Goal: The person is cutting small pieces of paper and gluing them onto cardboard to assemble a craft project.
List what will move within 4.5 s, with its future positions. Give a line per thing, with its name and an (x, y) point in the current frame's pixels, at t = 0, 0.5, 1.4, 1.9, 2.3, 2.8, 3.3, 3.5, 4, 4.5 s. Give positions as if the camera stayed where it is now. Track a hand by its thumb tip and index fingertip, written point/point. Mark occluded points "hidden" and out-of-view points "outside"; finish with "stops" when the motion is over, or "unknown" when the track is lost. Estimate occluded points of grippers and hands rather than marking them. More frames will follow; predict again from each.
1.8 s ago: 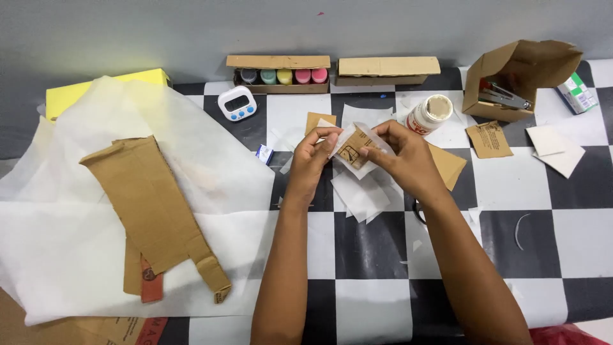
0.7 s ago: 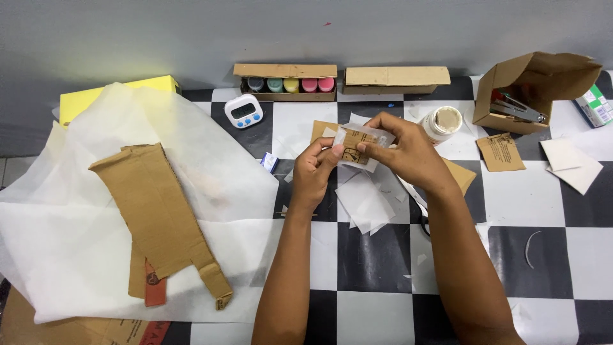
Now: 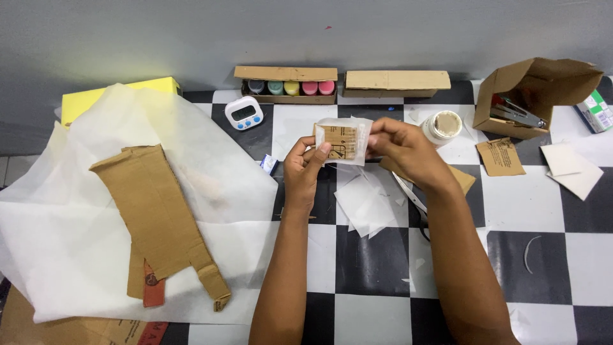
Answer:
small printed cardboard square with white paper backing: (341, 142) (338, 143) (343, 151) (347, 152) (354, 152) (344, 145) (345, 139) stops
left hand: (328, 143)/(327, 138) (334, 145)/(332, 144) (339, 147)/(332, 154) (354, 157)/(340, 156) (357, 156)/(346, 156) (349, 148)/(339, 148) (344, 145)/(333, 147) (343, 144)/(333, 145) (334, 145)/(333, 142) (334, 144)/(333, 144)
right hand: (367, 139)/(361, 134) (352, 148)/(354, 140) (355, 144)/(357, 140) (357, 145)/(359, 129) (355, 133)/(355, 134) (354, 138)/(356, 137) (364, 131)/(361, 132) (358, 139)/(359, 131) (353, 142)/(358, 130) (352, 143)/(360, 130)

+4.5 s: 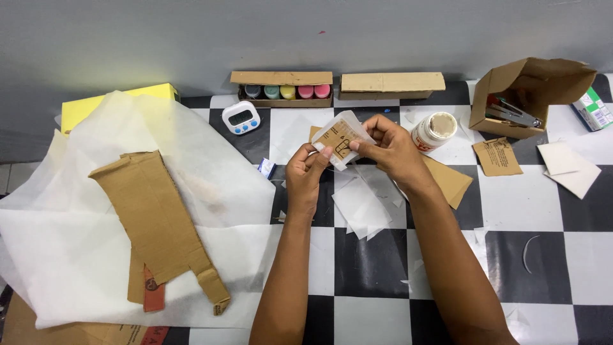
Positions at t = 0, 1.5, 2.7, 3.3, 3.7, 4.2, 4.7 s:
flat glue applicator stick: (443, 125) (451, 115) (423, 113) (382, 120) (380, 120) (366, 127) (358, 129)
right hand: (348, 146)/(356, 133) (454, 105)/(457, 102) (462, 92)/(452, 94) (408, 106)/(400, 102) (402, 120)/(397, 113) (387, 135)/(381, 127) (380, 140)/(372, 131)

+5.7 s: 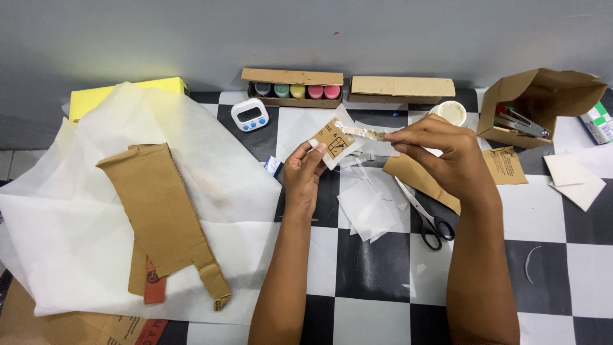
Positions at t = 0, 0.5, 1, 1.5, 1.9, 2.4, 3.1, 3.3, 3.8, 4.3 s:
small printed cardboard square with white paper backing: (334, 139) (333, 139) (341, 141) (340, 141) (334, 138) (336, 140) (346, 146) (349, 146) (357, 152) (357, 152)
flat glue applicator stick: (369, 134) (374, 137) (371, 128) (372, 131) (372, 139) (377, 139) (384, 123) (437, 109) (467, 112) (458, 115)
left hand: (325, 146)/(322, 138) (322, 145)/(321, 138) (331, 148)/(329, 139) (330, 148)/(328, 139) (324, 146)/(323, 138) (325, 147)/(324, 139) (337, 151)/(336, 143) (337, 152)/(338, 146) (347, 155)/(339, 164) (346, 155)/(334, 168)
right hand: (396, 146)/(386, 137) (402, 151)/(393, 137) (397, 137)/(389, 129) (399, 139)/(391, 130) (401, 144)/(392, 135) (406, 144)/(396, 135) (406, 130)/(399, 122) (471, 114)/(462, 107) (499, 115)/(485, 111) (452, 112)/(467, 112)

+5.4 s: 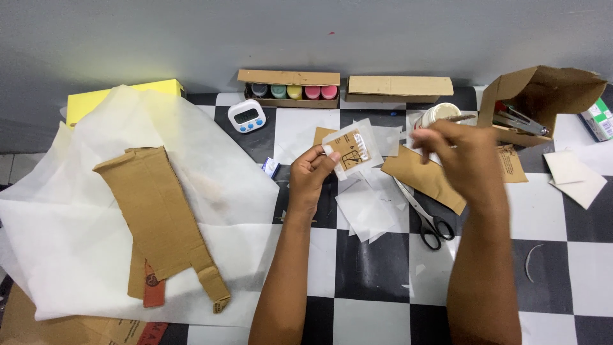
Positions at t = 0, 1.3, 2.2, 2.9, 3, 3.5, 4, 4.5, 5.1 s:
small printed cardboard square with white paper backing: (350, 150) (346, 151) (342, 147) (340, 152) (341, 152) (345, 150) (346, 159) stops
left hand: (338, 155)/(339, 148) (341, 153)/(339, 146) (338, 149)/(336, 141) (330, 144)/(334, 151) (332, 144)/(338, 149) (333, 148)/(337, 149) (337, 154)/(333, 143) (320, 146)/(333, 150) (336, 156)/(335, 148)
right hand: (413, 133)/(414, 145) (358, 140)/(361, 133) (357, 145)/(358, 132) (354, 147)/(351, 139) (355, 146)/(352, 138) (361, 142)/(361, 130) (354, 152)/(360, 138) (350, 156)/(357, 143) (352, 156)/(358, 143)

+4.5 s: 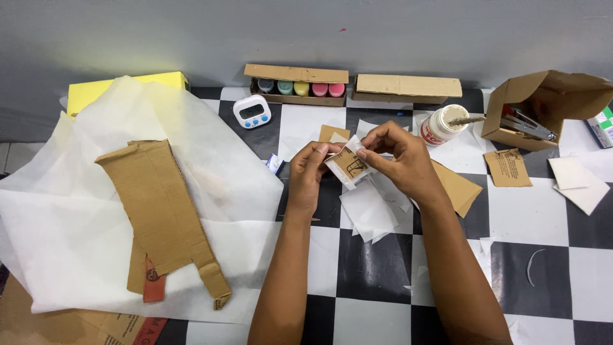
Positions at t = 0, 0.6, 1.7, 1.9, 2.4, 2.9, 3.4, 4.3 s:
small printed cardboard square with white paper backing: (350, 163) (354, 164) (350, 165) (348, 165) (344, 170) (339, 172) (336, 167) (333, 165)
left hand: (327, 145)/(340, 149) (343, 156)/(342, 148) (341, 153)/(337, 140) (340, 152)/(337, 140) (343, 154)/(343, 150) (343, 157)/(346, 157) (340, 155)/(339, 150) (347, 165)/(340, 153)
right hand: (357, 156)/(364, 143) (359, 156)/(365, 143) (356, 154)/(361, 144) (355, 156)/(360, 146) (354, 162)/(352, 144) stops

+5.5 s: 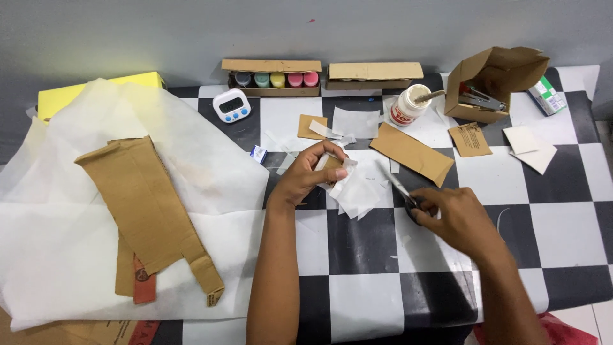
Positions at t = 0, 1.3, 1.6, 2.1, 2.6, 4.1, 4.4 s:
small printed cardboard square with white paper backing: (333, 169) (338, 173) (338, 174) (339, 175) (333, 168) (356, 170) (354, 168)
black-handled scissors: (405, 194) (401, 173) (401, 173) (397, 173) (420, 175) hidden hidden
left hand: (345, 174)/(341, 159) (352, 180)/(349, 167) (352, 180)/(349, 167) (354, 182)/(351, 169) (348, 172)/(344, 160) (355, 159)/(352, 149) (356, 159)/(355, 148)
right hand: (414, 215)/(413, 197) (440, 180)/(410, 164) (446, 173)/(410, 163) (430, 176)/(404, 165) (429, 197)/(423, 174) (362, 155)/(366, 138) (359, 159)/(365, 136)

